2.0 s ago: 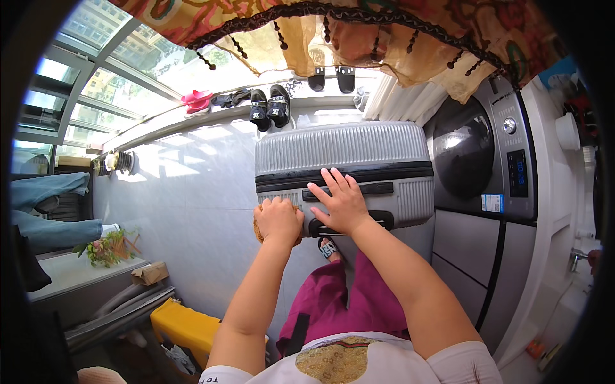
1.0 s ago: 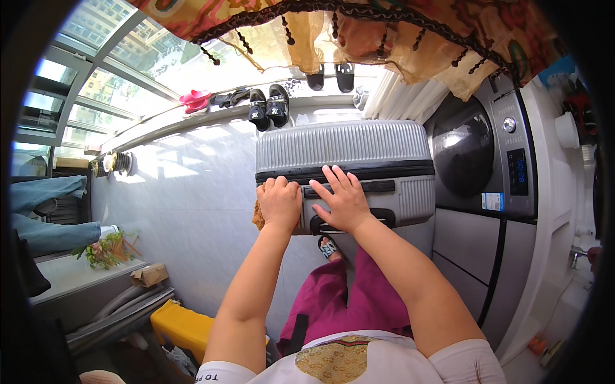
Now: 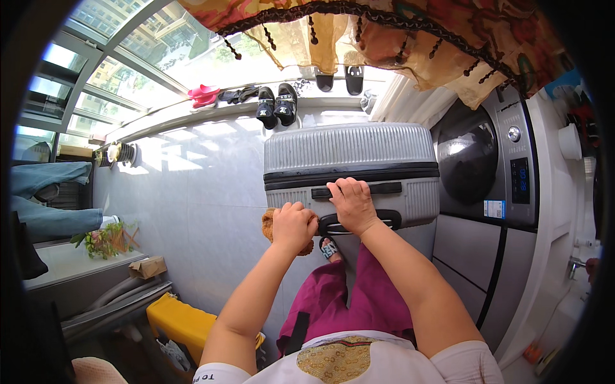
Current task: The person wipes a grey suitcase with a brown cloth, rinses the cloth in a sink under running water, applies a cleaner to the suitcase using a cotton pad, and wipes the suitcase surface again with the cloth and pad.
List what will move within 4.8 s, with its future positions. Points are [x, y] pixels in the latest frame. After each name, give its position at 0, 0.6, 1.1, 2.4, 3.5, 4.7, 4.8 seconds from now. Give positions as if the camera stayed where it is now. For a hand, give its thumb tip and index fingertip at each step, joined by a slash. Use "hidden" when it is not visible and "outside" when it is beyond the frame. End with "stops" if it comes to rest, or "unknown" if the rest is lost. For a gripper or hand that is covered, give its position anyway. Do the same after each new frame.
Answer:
brown cloth: [272, 226] [267, 214] [271, 217] [273, 226] [297, 221] [389, 231] [397, 227]
left hand: [313, 217]/[310, 216] [307, 188]/[304, 189] [314, 204]/[309, 204] [315, 207]/[310, 205] [349, 207]/[345, 208] [375, 217]/[378, 205] [358, 210]/[358, 194]
right hand: [333, 200]/[331, 184] [333, 200]/[330, 184] [336, 194]/[333, 179] [334, 199]/[331, 183] [390, 197]/[399, 177] [379, 241]/[391, 210] [404, 223]/[421, 197]

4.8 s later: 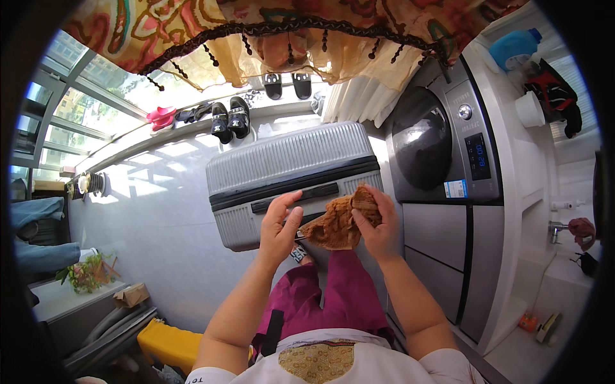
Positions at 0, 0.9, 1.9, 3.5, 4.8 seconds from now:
brown cloth: [340, 221] [369, 187] [379, 194] stops
right hand: [347, 217]/[361, 188] [348, 212]/[350, 204] [347, 212]/[343, 198] [345, 212]/[342, 195] [348, 215]/[347, 203]

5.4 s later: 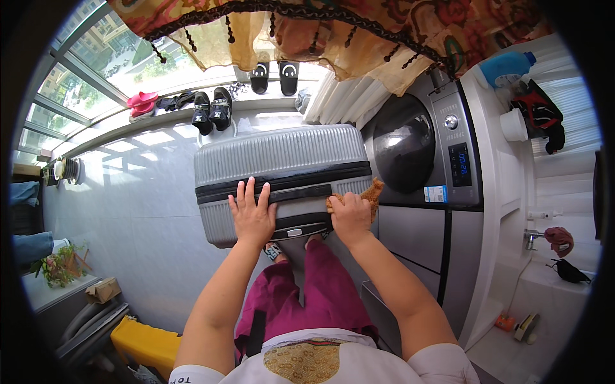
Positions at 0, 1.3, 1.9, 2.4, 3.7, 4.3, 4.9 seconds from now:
brown cloth: [369, 197] [367, 199] [368, 200] [369, 197] [370, 204] [344, 219] [343, 222]
right hand: [334, 207]/[334, 202] [335, 207]/[332, 200] [336, 207]/[331, 200] [338, 207]/[334, 200] [339, 190]/[343, 190] [339, 195]/[345, 198] [337, 200]/[344, 202]

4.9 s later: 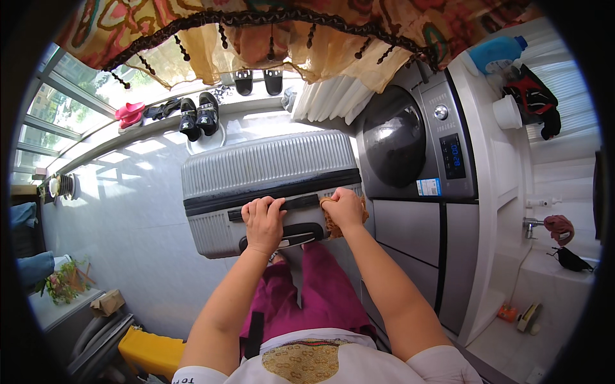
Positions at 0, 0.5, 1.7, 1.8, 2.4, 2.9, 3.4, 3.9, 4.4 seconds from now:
brown cloth: [333, 223] [360, 207] [337, 224] [337, 223] [336, 222] [351, 180] [333, 181] [326, 183] [328, 190]
left hand: [282, 210]/[282, 198] [282, 210]/[282, 198] [282, 213]/[281, 202] [283, 214]/[282, 203] [282, 214]/[282, 203] [252, 214]/[238, 203] [255, 222]/[225, 203] [254, 226]/[240, 213] [253, 228]/[241, 214]
right hand: [325, 201]/[333, 203] [327, 192]/[333, 195] [325, 200]/[332, 202] [325, 199]/[333, 202] [328, 194]/[335, 197] [296, 178]/[307, 172] [275, 189]/[273, 185] [261, 196]/[259, 192] [260, 200]/[259, 198]

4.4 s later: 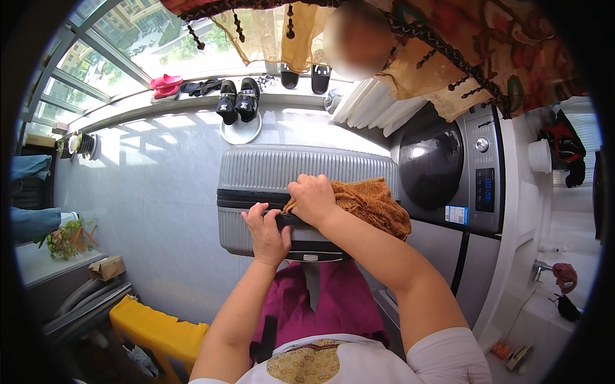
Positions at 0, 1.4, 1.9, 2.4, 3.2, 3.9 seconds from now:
brown cloth: [369, 204] [376, 203] [367, 194] [363, 196] [364, 189] [397, 188]
left hand: [287, 228]/[278, 212] [296, 226]/[276, 207] [291, 222]/[266, 202] [291, 226]/[269, 206] [289, 225]/[271, 204] [295, 228]/[291, 212]
right hand: [300, 201]/[299, 199] [309, 200]/[308, 197] [289, 188]/[290, 183] [282, 197]/[283, 192] [303, 198]/[304, 199] [365, 202]/[364, 201]

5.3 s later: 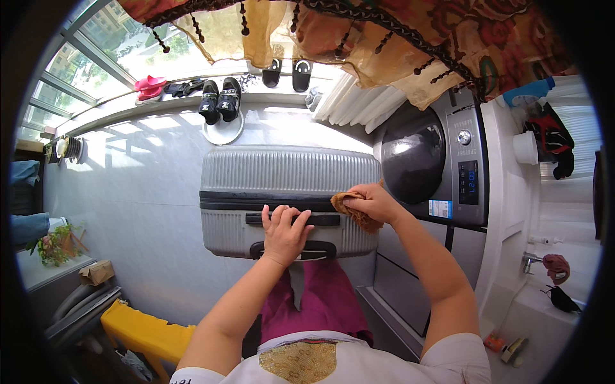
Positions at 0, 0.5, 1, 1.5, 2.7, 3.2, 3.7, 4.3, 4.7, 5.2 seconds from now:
brown cloth: [359, 212] [374, 197] [373, 199] [371, 201] [386, 191] [353, 193] [343, 179] [377, 163] [343, 160] [356, 165]
grey ribbed suitcase: [290, 202] [290, 201] [288, 202] [291, 203] [293, 198] [293, 188] [294, 179] [295, 167] stops
left hand: [309, 225]/[308, 212] [309, 227]/[308, 214] [309, 226]/[307, 214] [308, 229]/[307, 216] [311, 226]/[311, 213] [305, 212]/[306, 197] [305, 201]/[306, 187] [309, 187]/[309, 173] stops
right hand: [343, 204]/[341, 202] [329, 215]/[335, 209] [329, 213]/[324, 210] [323, 208]/[322, 205] [351, 209]/[352, 207] [352, 190]/[352, 189] [344, 180]/[342, 177] [331, 161]/[333, 157] [341, 162]/[345, 159] [352, 162]/[354, 160]

